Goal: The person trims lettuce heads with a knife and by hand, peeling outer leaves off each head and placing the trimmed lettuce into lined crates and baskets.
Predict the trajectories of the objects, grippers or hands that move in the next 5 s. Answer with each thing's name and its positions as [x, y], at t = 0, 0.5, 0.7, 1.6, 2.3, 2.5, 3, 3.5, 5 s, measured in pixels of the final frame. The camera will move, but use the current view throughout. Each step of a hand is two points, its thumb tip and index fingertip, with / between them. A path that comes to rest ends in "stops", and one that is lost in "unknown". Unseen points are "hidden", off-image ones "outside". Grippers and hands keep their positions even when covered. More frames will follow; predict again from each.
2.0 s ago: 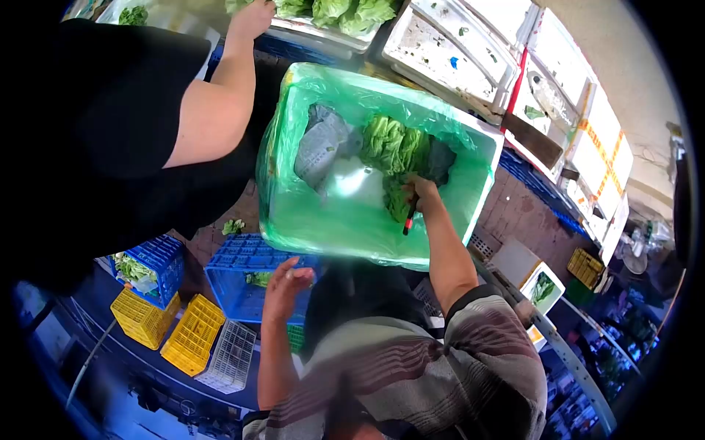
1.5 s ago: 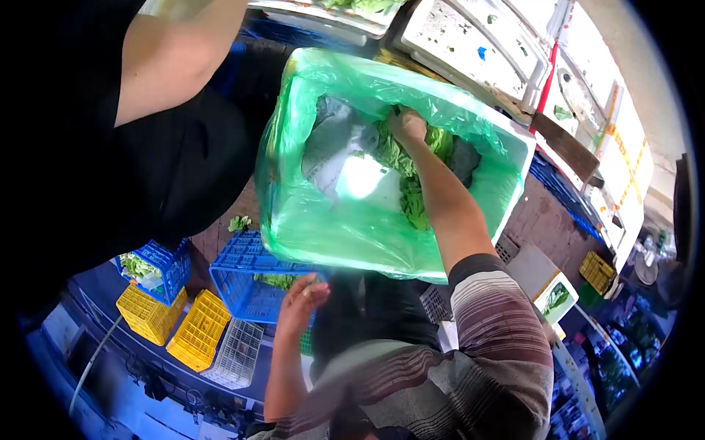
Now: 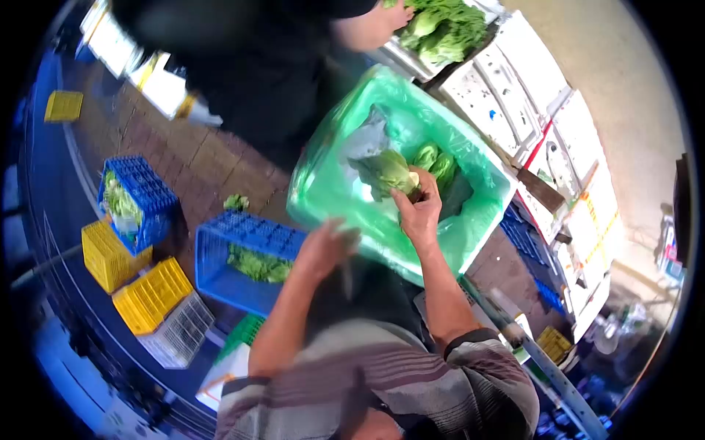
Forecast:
knife with red and black handle: [385, 225] [292, 297] [265, 306] hidden hidden hidden [211, 403] [247, 383] [278, 351]
green lettuce head: [387, 174] [254, 272] [241, 290] [232, 316] [238, 370] [232, 383] [189, 402] [216, 381] [217, 335]
left hand: [330, 219]/[347, 220] [249, 275]/[259, 261] [233, 292]/[240, 278] [226, 317]/[230, 306] [236, 371]/[236, 364] [231, 379]/[232, 372] [209, 431]/[205, 409] [221, 379]/[220, 369] [232, 344]/[228, 332]
right hand: [396, 194]/[409, 172] [298, 298]/[282, 280] [272, 316]/[264, 292] [241, 333]/[228, 322] [241, 364]/[233, 353] [243, 380]/[229, 382] [197, 403]/[190, 397] [215, 377]/[216, 374] [243, 347]/[242, 328]

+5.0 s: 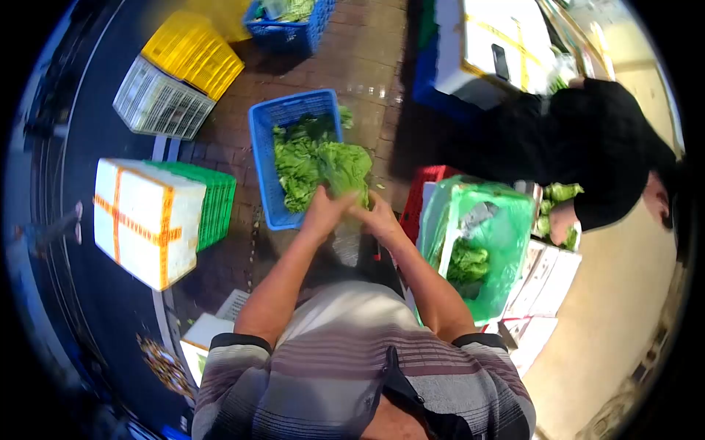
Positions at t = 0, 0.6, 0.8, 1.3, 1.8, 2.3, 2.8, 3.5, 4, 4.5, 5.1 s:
knife with red and black handle: [377, 249] [469, 272] [512, 267] [541, 238] [529, 227] [541, 258] [430, 286] [424, 282] [432, 282] [443, 290] [483, 291]
green lettuce head: [345, 172] [508, 242] [544, 251] [573, 240] [563, 233] [568, 240] hidden hidden hidden hidden hidden
green lettuce head: [449, 273] [449, 273] [449, 273] [449, 273] [449, 273] [449, 273] [449, 273] [446, 273] [453, 272] [460, 274] [502, 265]
left hand: [353, 195]/[345, 182] [427, 204]/[418, 199] [447, 205]/[438, 202] [437, 190]/[428, 191] [440, 193]/[440, 199] [459, 208]/[452, 208] [460, 221]/[452, 220] [462, 228]/[453, 226] [463, 265]/[453, 255] [456, 271]/[443, 268] [496, 254]/[488, 241]
right hand: [352, 209]/[356, 195] [497, 258]/[490, 253] [535, 258]/[528, 257] [565, 237]/[558, 238] [550, 232]/[541, 234] [563, 258]/[558, 253] [445, 276]/[443, 276] [438, 280]/[435, 280] [445, 277]/[442, 278] [457, 279]/[452, 283] [489, 280]/[488, 281]

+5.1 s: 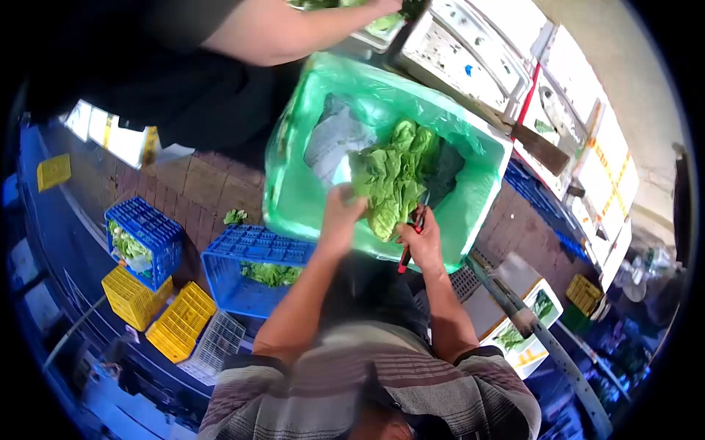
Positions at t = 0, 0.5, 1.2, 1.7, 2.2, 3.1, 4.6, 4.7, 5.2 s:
knife with red and black handle: [412, 239] [316, 305] [238, 373] hidden hidden [257, 366] [270, 375] [242, 371] [248, 382]
green lettuce head: [386, 190] [223, 329] [218, 391] [222, 400] [225, 400] [225, 410] [228, 424] stops
left hand: [362, 198]/[349, 184] [220, 284]/[234, 263] [225, 363]/[229, 347] [234, 369]/[235, 357] [236, 377]/[238, 364] [244, 390]/[243, 381] [246, 400]/[234, 389] [246, 401]/[235, 389] [248, 397]/[242, 380]
right hand: [399, 225]/[407, 211] [279, 289]/[280, 271] [242, 378]/[218, 364] [241, 377]/[225, 368] [233, 373]/[229, 361] [230, 368]/[230, 352] [244, 368]/[246, 363] [242, 374]/[237, 369] [249, 383]/[246, 381]

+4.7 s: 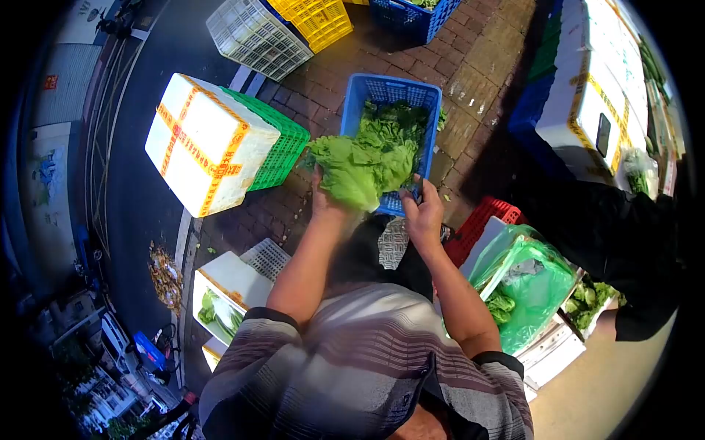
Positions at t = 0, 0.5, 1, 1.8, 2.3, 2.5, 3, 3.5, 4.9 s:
knife with red and black handle: [415, 194] [394, 198] [405, 220] hidden hidden hidden [426, 207] [401, 253] hidden
green lettuce head: [350, 173] [355, 170] [335, 169] [367, 201] [370, 204] [372, 210] [358, 190] [362, 171] [410, 202]
left hand: [315, 161]/[343, 144] [327, 167]/[346, 152] [304, 170]/[328, 142] [347, 185]/[373, 178] [353, 186]/[380, 181] [359, 185]/[380, 186] [335, 168]/[367, 163] [331, 157]/[366, 143] [404, 180]/[409, 187]
right hand: [408, 191]/[414, 182] [387, 196]/[392, 193] [401, 169]/[404, 169] [394, 185]/[395, 183] [400, 178]/[401, 173] [395, 186]/[399, 180] [414, 168]/[416, 161] [384, 205]/[383, 203] [438, 190]/[440, 178]

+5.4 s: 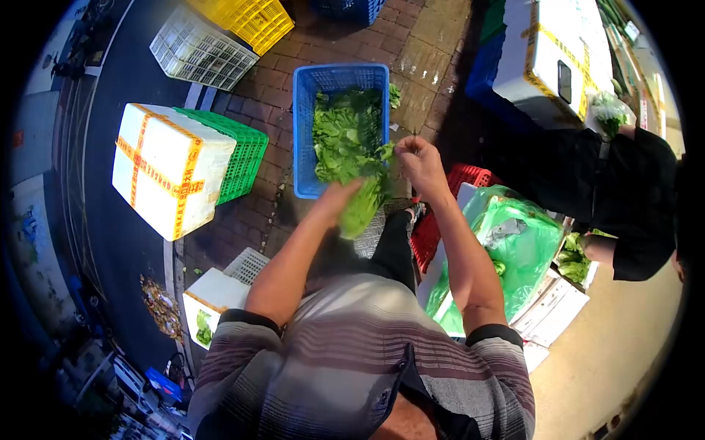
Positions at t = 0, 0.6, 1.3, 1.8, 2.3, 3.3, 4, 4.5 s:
knife with red and black handle: hidden hidden [497, 292] [576, 299] [587, 277] [494, 278] [503, 272] [509, 267]
green lettuce head: [361, 198] [411, 178] [529, 283] [595, 302] [602, 283] hidden hidden hidden
left hand: [362, 179]/[367, 180] [412, 172]/[409, 166] [512, 236]/[506, 230] [502, 202]/[493, 198] [483, 191]/[473, 189] [509, 247]/[501, 244] [497, 240]/[487, 236] [500, 239]/[491, 234]
right hand: [396, 150]/[396, 148] [410, 210]/[424, 196] [520, 291]/[518, 285] [592, 304]/[587, 301] [604, 283]/[597, 281] [496, 275]/[492, 278] [505, 266]/[503, 267] [507, 266]/[504, 270]

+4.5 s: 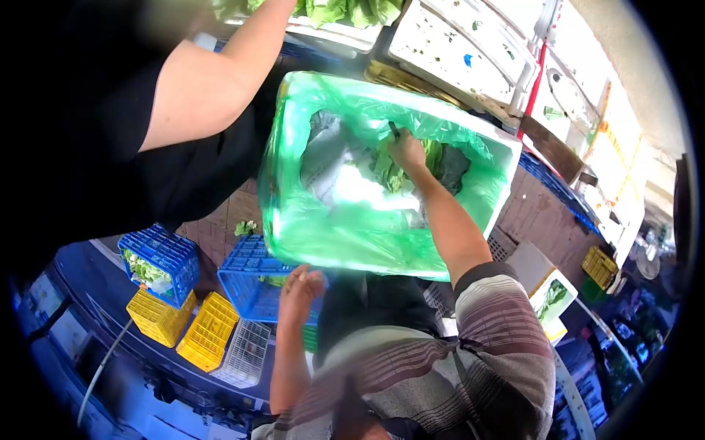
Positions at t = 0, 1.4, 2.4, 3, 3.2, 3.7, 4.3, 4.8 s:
knife with red and black handle: [394, 132] [264, 381] hidden [288, 391] [302, 391] [278, 400] [300, 389] [286, 380]
green lettuce head: [393, 165] [259, 346] [275, 364] [284, 382] [280, 386] [262, 390] [270, 384] [277, 386]
left hand: [303, 275]/[307, 266] [250, 367]/[251, 352] [269, 381]/[266, 371] [283, 399]/[282, 390] [281, 404]/[277, 392] [268, 405]/[261, 388] [272, 406]/[263, 386] [279, 405]/[268, 387]
right hand: [390, 144]/[400, 137] [270, 383]/[248, 374] [274, 394]/[261, 391] [261, 394]/[258, 380] [276, 391]/[286, 384] [282, 399]/[260, 398] [276, 386]/[279, 382] [274, 380]/[274, 376]

